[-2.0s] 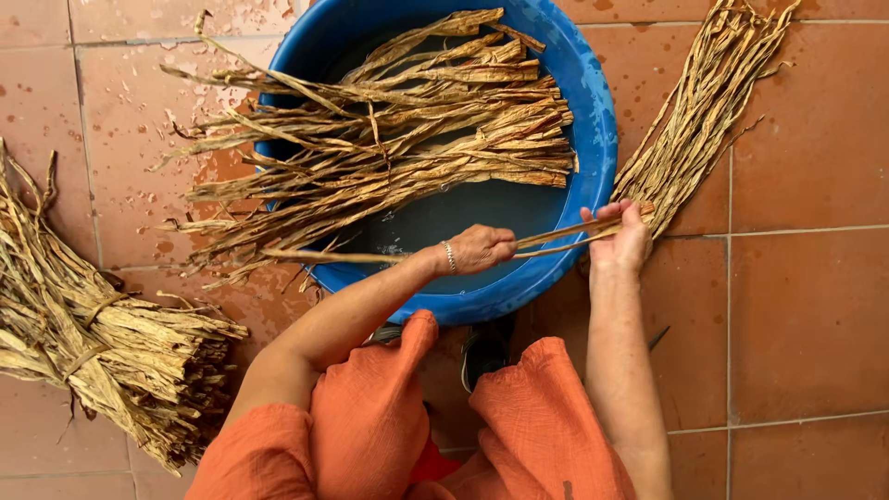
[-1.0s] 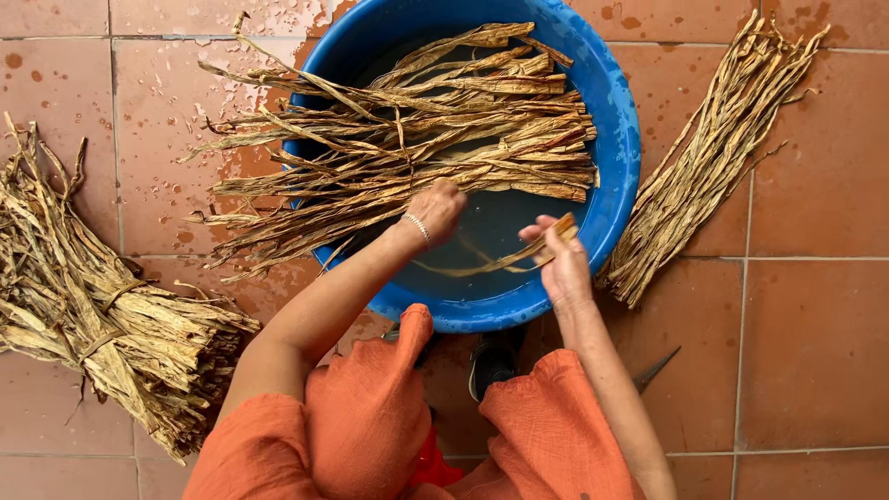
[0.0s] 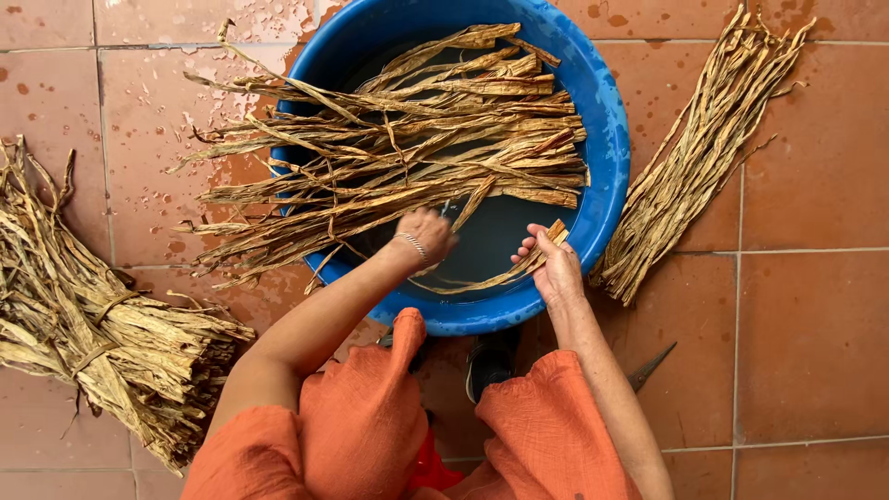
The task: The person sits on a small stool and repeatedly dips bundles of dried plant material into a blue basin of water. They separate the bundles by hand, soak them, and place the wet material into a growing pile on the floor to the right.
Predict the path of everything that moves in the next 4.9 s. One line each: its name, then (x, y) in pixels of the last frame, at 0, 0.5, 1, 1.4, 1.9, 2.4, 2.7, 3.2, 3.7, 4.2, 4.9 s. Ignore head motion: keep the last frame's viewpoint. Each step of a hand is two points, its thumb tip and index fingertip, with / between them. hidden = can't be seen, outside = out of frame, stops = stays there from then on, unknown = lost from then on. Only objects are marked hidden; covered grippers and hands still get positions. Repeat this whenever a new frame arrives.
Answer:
small bunch of dried plant stalks: (497, 279) (495, 282) (502, 278) (547, 258) (586, 249) (495, 274) (477, 287) (493, 281) (488, 281) (487, 279) (538, 253)
left hand: (450, 240)/(435, 236) (510, 231)/(507, 238) (530, 240)/(526, 246) (496, 258)/(489, 261) (441, 251)/(436, 246) (448, 236)/(439, 231) (474, 188)/(478, 180) (446, 262)/(444, 263) (475, 240)/(476, 230) (510, 230)/(513, 235) (460, 244)/(452, 245)
right hand: (541, 230)/(530, 229) (525, 229)/(522, 222) (573, 210)/(563, 221) (684, 222)/(665, 222) (755, 248)/(731, 246) (549, 225)/(535, 227) (506, 241)/(506, 243) (532, 217)/(533, 221) (525, 209)/(527, 210) (529, 210)/(516, 215) (709, 238)/(688, 236)

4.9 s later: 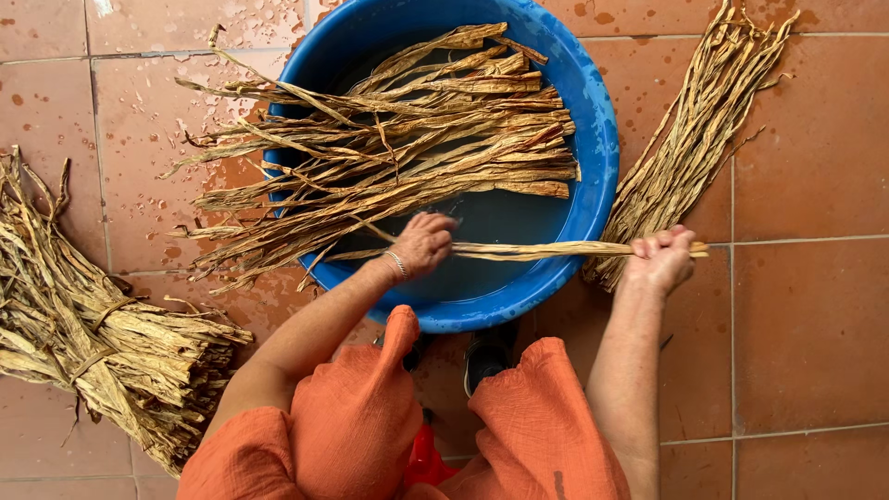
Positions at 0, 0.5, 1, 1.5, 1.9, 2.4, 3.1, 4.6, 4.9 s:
small bunch of dried plant stalks: (528, 251) (474, 274) (468, 287) (473, 290) (474, 282) (474, 287) (475, 275) (489, 262) (487, 280)
left hand: (451, 245)/(444, 246) (440, 236)/(432, 233) (447, 195)/(451, 183) (453, 192)/(458, 181) (451, 240)/(460, 228) (492, 234)/(488, 228) (509, 232)/(509, 236) (437, 231)/(432, 227) (459, 193)/(463, 183)
right hand: (692, 230)/(671, 229) (536, 215)/(526, 220) (522, 224)/(511, 227) (522, 226)/(513, 228) (540, 224)/(526, 221) (532, 226)/(524, 227) (533, 216)/(519, 211) (553, 205)/(535, 208) (540, 225)/(524, 228)

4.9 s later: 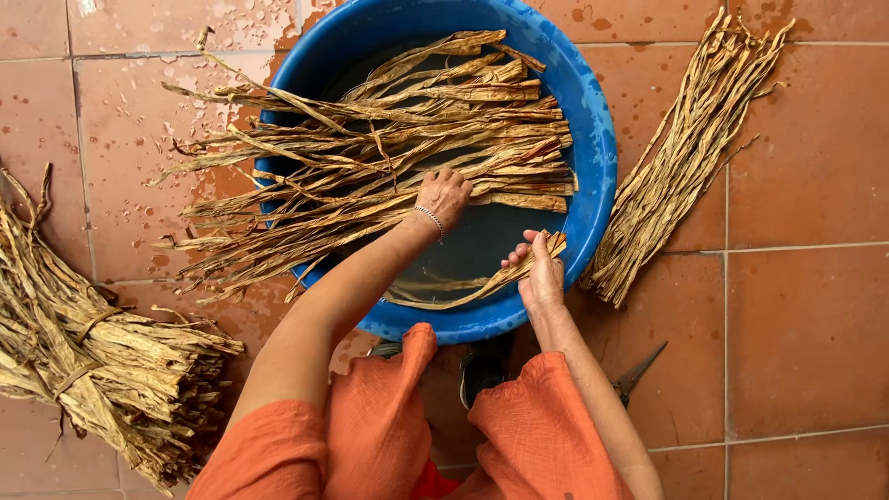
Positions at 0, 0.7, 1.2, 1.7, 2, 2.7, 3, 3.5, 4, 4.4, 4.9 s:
small bunch of dried plant stalks: (486, 287) (483, 297) (482, 295) (480, 295) (479, 293) (528, 266) (538, 265) (494, 271) (483, 293) stops
single dried stalk with reddish-brown end: hidden hidden hidden hidden hidden hidden hidden hidden (455, 194) (456, 234) (450, 241)
left hand: (458, 196)/(462, 186) (460, 250)/(462, 236) (467, 262)/(476, 254) (488, 249)/(486, 257) (501, 254)/(499, 255) (489, 269)/(479, 268) (457, 259)/(451, 257) (392, 277)/(389, 276) (432, 184)/(434, 174) (425, 244)/(425, 240) (486, 242)/(481, 228)
right hand: (542, 232)/(526, 234) (521, 238)/(513, 235) (521, 233)/(514, 233) (511, 238)/(510, 234) (514, 236)/(498, 236) (662, 229)/(650, 232) (697, 248)/(684, 247) (615, 226)/(592, 228) (541, 227)/(533, 231) (536, 232)/(521, 233) (529, 236)/(519, 235)

